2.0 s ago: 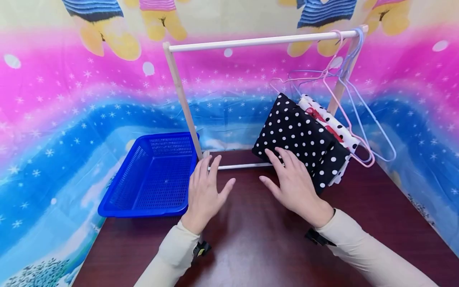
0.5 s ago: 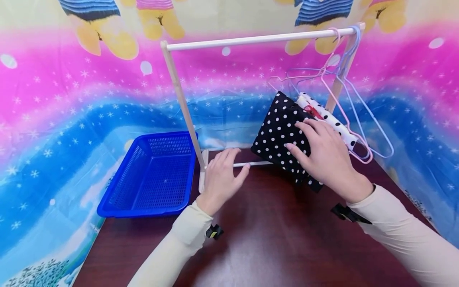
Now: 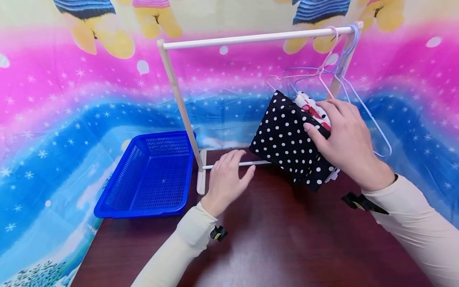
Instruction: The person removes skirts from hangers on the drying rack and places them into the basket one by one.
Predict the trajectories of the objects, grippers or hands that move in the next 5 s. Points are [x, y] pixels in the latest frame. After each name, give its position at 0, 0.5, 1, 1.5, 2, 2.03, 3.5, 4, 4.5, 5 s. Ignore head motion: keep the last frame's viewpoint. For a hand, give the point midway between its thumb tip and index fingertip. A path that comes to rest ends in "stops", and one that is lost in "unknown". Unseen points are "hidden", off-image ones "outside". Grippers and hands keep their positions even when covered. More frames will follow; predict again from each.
black polka-dot skirt: [290, 140] [290, 140] [290, 140] [290, 140] [286, 140] [286, 139] [274, 142] [272, 141] [266, 141] [265, 142]
pink wire hanger: [321, 80] [321, 80] [321, 80] [321, 80] [318, 80] [318, 80] [298, 82] [293, 83] [286, 83] [282, 83]
left hand: [252, 159] [256, 164] [259, 165] [266, 166] [268, 168] [268, 169] [259, 163] [257, 162] [255, 162] [253, 161]
right hand: [313, 114] [325, 107] [328, 109] [336, 105] [333, 110] [333, 111] [316, 117] [311, 118] [305, 118] [302, 118]

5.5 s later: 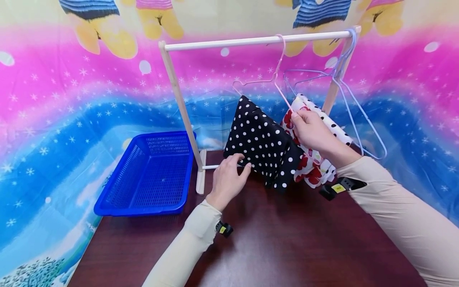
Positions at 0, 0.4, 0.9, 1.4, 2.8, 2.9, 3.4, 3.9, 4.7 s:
black polka-dot skirt: [260, 143] [259, 143] [253, 144] [251, 145] [250, 145] [250, 145] [248, 146] [246, 146] [243, 148]
pink wire hanger: [276, 85] [274, 86] [265, 86] [262, 87] stops
left hand: [250, 160] [245, 159] [236, 156] [229, 151] [228, 158] [231, 158] [236, 158] [234, 156] [225, 154]
right hand: [296, 120] [293, 120] [285, 120] [282, 121] stops

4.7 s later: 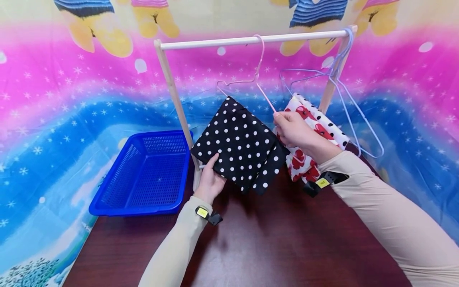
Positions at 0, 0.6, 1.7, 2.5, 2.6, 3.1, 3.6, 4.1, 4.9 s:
black polka-dot skirt: [240, 147] [240, 149] [234, 150] [230, 152] [229, 152] [227, 154] [224, 154] [220, 154] [216, 156]
left hand: [222, 153] [221, 151] [206, 144] [203, 150] [203, 150] [201, 152] [198, 153] [194, 155] [189, 159]

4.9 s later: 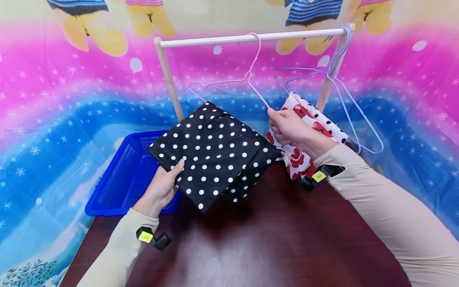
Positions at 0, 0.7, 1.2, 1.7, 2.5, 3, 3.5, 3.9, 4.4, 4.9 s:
black polka-dot skirt: [213, 155] [209, 156] [206, 157] [203, 157] [202, 158] [199, 158] stops
left hand: [185, 159] [182, 162] [178, 164] [175, 164] [172, 162] [168, 161] [165, 163] [164, 165] stops

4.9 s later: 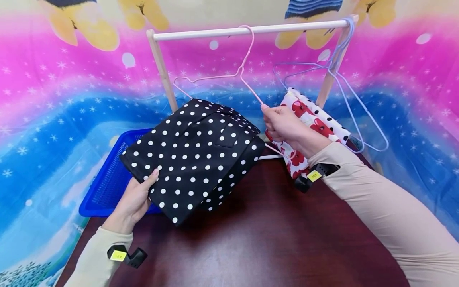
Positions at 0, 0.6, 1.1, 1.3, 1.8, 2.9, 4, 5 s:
black polka-dot skirt: [192, 159] [191, 159] [192, 159] [191, 158] [189, 160] [187, 160] [189, 159] [179, 197]
pink wire hanger: [240, 80] [241, 79] [241, 79] [241, 79] [240, 79] [242, 80] [244, 80] [251, 79]
left hand: [160, 168] [158, 169] [155, 173] [154, 174] [150, 173] stops

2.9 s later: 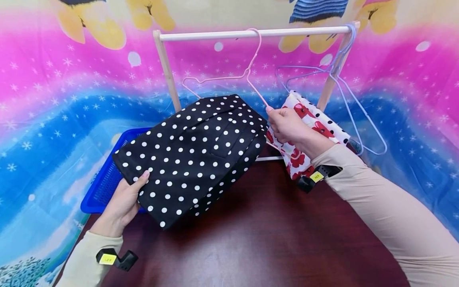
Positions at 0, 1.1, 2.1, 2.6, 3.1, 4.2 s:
black polka-dot skirt: [191, 159] [192, 158] [182, 195] [181, 195] [182, 195] [187, 192]
pink wire hanger: [247, 81] [249, 81] [256, 81] [255, 81] [254, 81] [251, 81]
left hand: [151, 171] [150, 171] [151, 172] [153, 170] [153, 170] [156, 161]

